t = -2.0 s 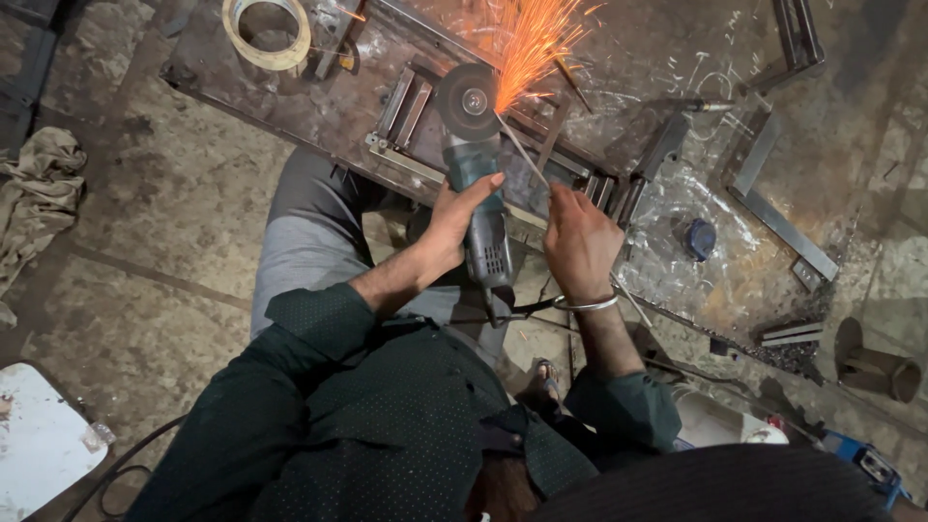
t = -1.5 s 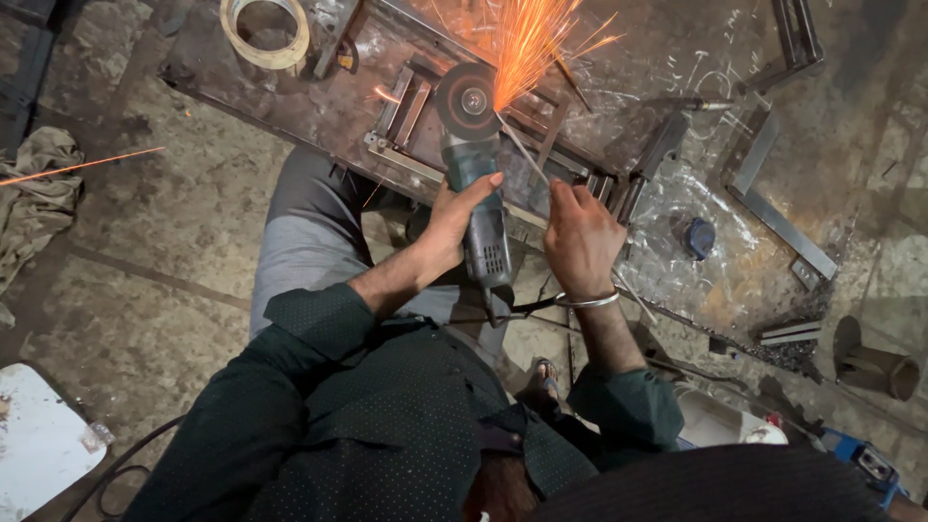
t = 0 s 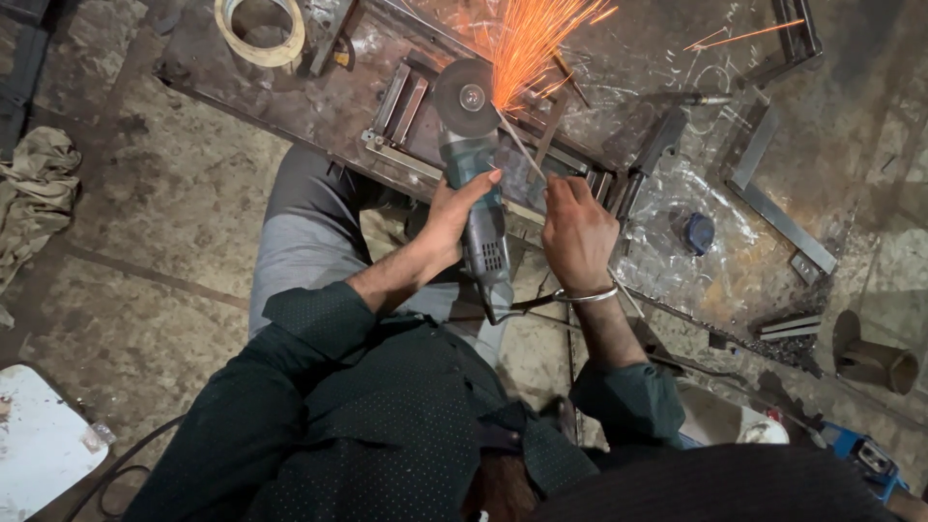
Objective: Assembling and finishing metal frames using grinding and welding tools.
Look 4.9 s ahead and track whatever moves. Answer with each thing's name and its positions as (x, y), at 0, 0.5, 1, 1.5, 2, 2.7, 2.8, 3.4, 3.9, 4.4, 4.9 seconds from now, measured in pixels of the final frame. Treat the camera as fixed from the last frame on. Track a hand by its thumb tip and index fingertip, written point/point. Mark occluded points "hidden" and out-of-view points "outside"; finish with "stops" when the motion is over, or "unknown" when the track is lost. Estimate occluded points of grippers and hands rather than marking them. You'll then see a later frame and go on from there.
teal angle grinder: (474, 177) (475, 175) (474, 176) (475, 176) (478, 178) (477, 178) (476, 178) (478, 177) (486, 168) (544, 184) (621, 215)
thin metal rod: (564, 207) (563, 208) (565, 212) (565, 212) (566, 214) (565, 217) (564, 217) (565, 219) (548, 250) (549, 288) (637, 265)
left hand: (495, 175)/(492, 170) (495, 175)/(487, 168) (495, 178)/(484, 169) (496, 179)/(488, 171) (498, 180)/(490, 172) (497, 180)/(489, 173) (496, 179)/(489, 173) (498, 181)/(488, 173) (502, 175)/(500, 179) (550, 189)/(550, 198) (625, 234)/(611, 222)
right hand: (548, 195)/(550, 181) (547, 198)/(549, 189) (550, 199)/(555, 191) (549, 197)/(554, 197) (556, 203)/(557, 200) (549, 206)/(553, 203) (549, 206)/(553, 203) (550, 208)/(553, 201) (518, 283)/(529, 251) (528, 300)/(545, 269) (585, 296)/(627, 275)

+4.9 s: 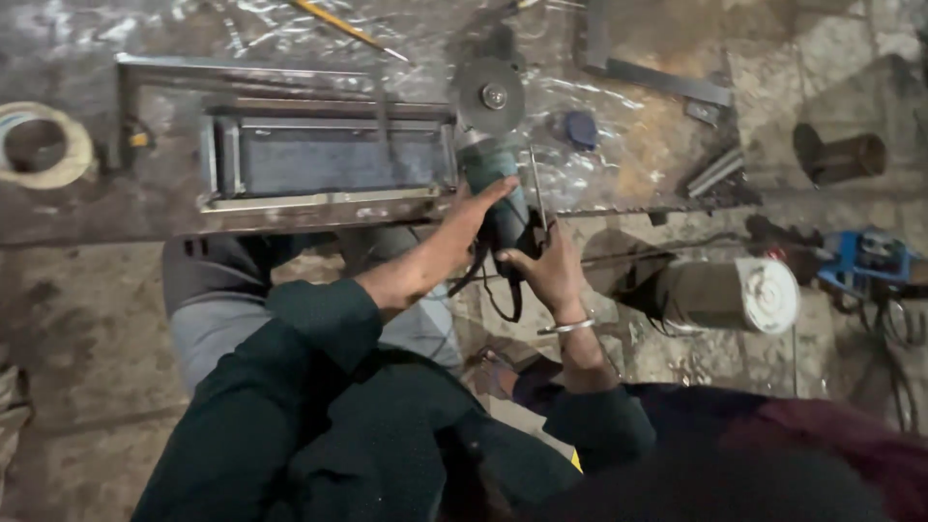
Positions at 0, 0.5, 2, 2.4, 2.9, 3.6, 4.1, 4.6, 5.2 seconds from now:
teal angle grinder: (493, 167) (608, 160) (697, 193) stops
thin metal rod: (539, 203) hidden (426, 200) (333, 194) (252, 215) hidden hidden hidden (175, 256)
black MIG welding torch: (497, 43) (497, 43) (497, 43) (497, 43) (497, 43) (497, 43) (555, 92) (572, 264) (447, 285)
left hand: (507, 182)/(498, 172) (564, 189)/(584, 203) (389, 241)/(400, 228) (367, 209)/(368, 189) (275, 225)/(275, 212) (68, 233)/(57, 228) (126, 238)/(108, 243) (114, 268)/(82, 253) (153, 256)/(134, 236)
right hand: (503, 254)/(537, 215) (589, 205)/(605, 226) (524, 194)/(508, 203) (458, 235)/(463, 235) (519, 231)/(524, 221) (556, 196)/(579, 188) (547, 122)/(578, 99) (581, 242)/(605, 200) (500, 271)/(516, 224)

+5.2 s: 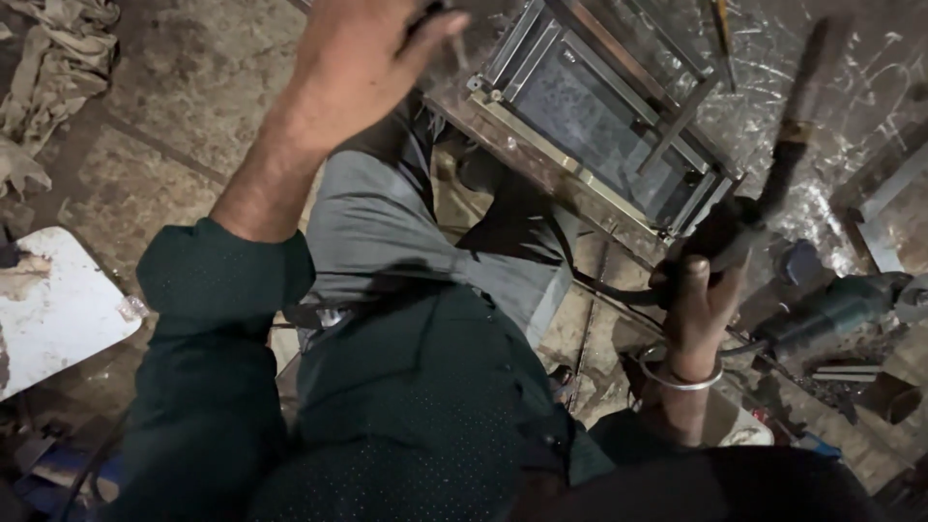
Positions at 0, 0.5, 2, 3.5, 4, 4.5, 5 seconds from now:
thin metal rod: (458, 46) hidden hidden hidden (472, 84) (476, 75) (485, 80)
black MIG welding torch: (742, 220) (689, 240) (656, 247) (580, 176) (572, 155) (586, 163) (592, 175)
left hand: (447, 32)/(440, 3) (488, 57)/(480, 29) (490, 70)/(488, 36) unknown
right hand: (702, 252)/(733, 222) (668, 279)/(657, 245) (637, 289)/(630, 265) (557, 215)/(600, 176) (553, 207)/(598, 158) (559, 195)/(603, 164) (562, 206)/(609, 181)

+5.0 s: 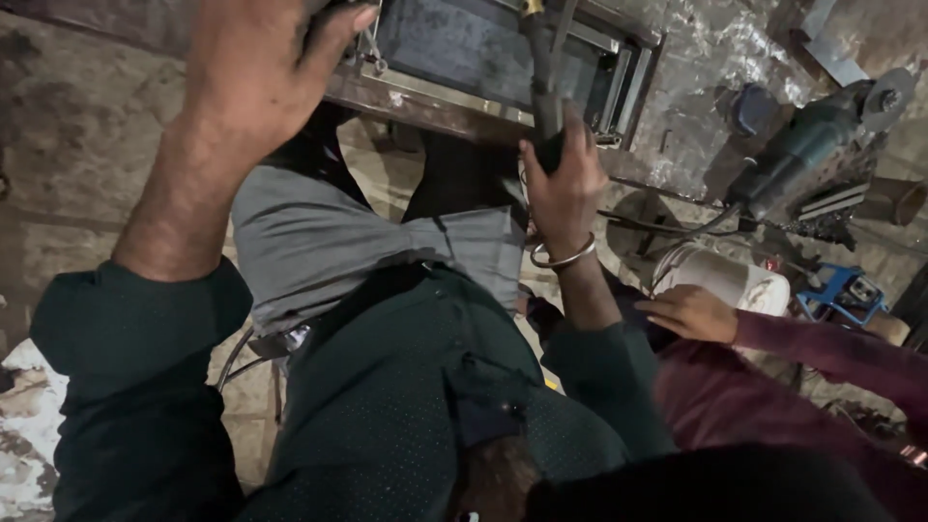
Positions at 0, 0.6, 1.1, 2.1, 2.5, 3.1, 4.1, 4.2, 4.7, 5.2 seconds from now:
thin metal rod: (368, 29) outside outside outside outside outside outside outside outside outside
black MIG welding torch: (545, 101) (558, 101) (546, 122) (602, 171) (610, 188) (615, 184) (621, 181) (614, 183) (596, 185) (573, 188)
left hand: (354, 27)/(353, 3) (391, 16)/(378, 14) (355, 1)/(354, 2) (397, 18)/outside (406, 32)/outside (401, 36)/(393, 2) (424, 44)/(415, 6) (424, 43)/(416, 5) (447, 37)/outside (444, 38)/outside
right hand: (525, 143)/(570, 102) (530, 140)/(583, 101) (521, 168)/(570, 121) (582, 227)/(600, 171) (597, 232)/(603, 197) (620, 182)/(634, 154) (636, 162)/(642, 144) (633, 162)/(640, 144) (628, 162)/(635, 145) (624, 167)/(629, 148)

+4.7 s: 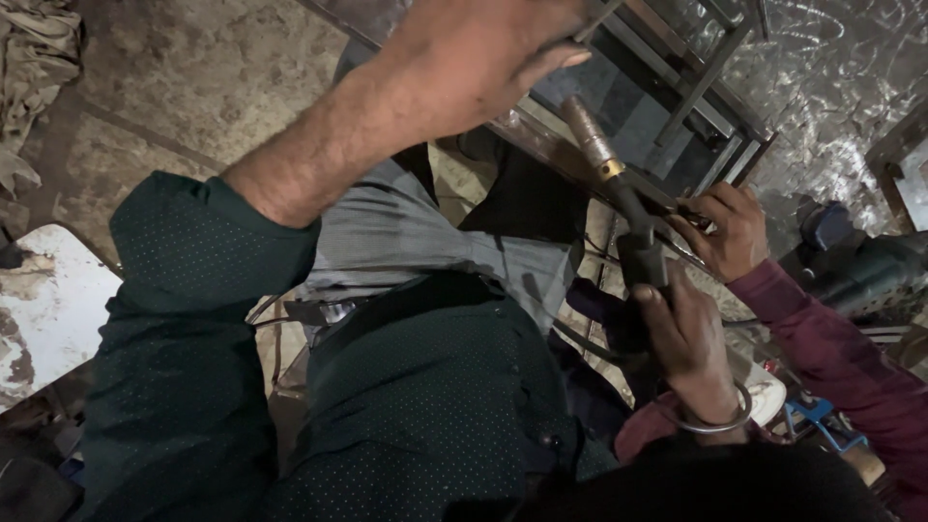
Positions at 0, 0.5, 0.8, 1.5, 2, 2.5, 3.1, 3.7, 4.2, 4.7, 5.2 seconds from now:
thin metal rod: (597, 20) (597, 20) (603, 31) (596, 34) (617, 29) (672, 26) (706, 11) (721, 24) (720, 27) stops
black MIG welding torch: (638, 235) (614, 234) (612, 235) (611, 237) (634, 238) (656, 241) stops
left hand: (575, 65)/(589, 13) (571, 65)/(586, 12) (575, 75)/(598, 16) (571, 79)/(591, 20) (590, 77)/(600, 34) (636, 59)/(628, 30) (618, 34)/(633, 27) (614, 45)/(647, 24) (622, 49)/(657, 18) (623, 48)/(648, 21) (621, 48)/(649, 26)
right hand: (674, 220)/(684, 205) (668, 223)/(677, 206) (668, 229)/(678, 212) (674, 233)/(681, 214) (675, 233)/(682, 218) (678, 241)/(681, 224) (681, 240)/(684, 224) stops

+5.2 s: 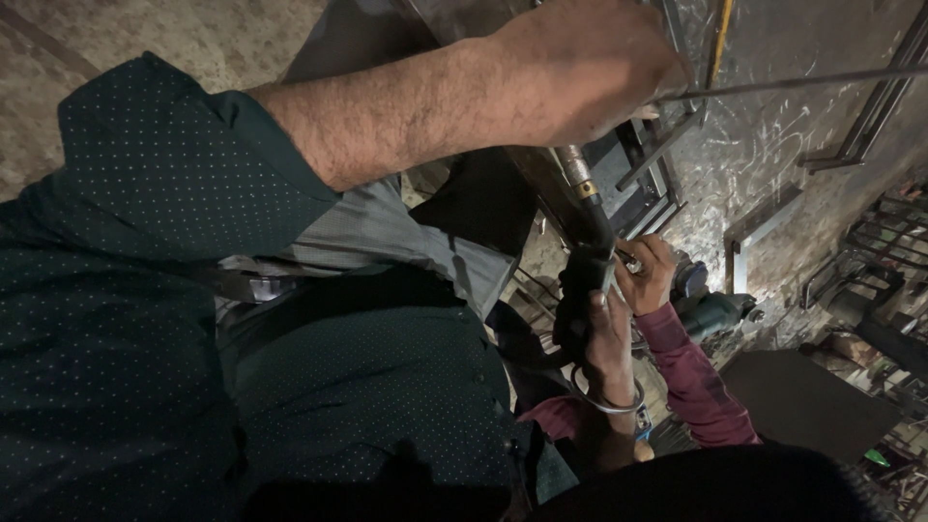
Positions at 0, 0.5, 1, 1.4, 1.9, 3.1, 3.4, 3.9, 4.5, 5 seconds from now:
thin metal rod: (703, 93) (708, 94) (711, 88) (691, 81) (704, 79) (702, 87) (699, 91) (698, 87) (672, 85) (671, 87)
left hand: (615, 88)/(641, 74) (624, 91)/(651, 75) (615, 79)/(640, 74) (617, 85)/(636, 74) (613, 90)/(618, 80) (608, 89)/(624, 79) (619, 89)/(628, 84) (608, 89)/(623, 84) (603, 84)/(607, 82) (596, 95)/(595, 85)

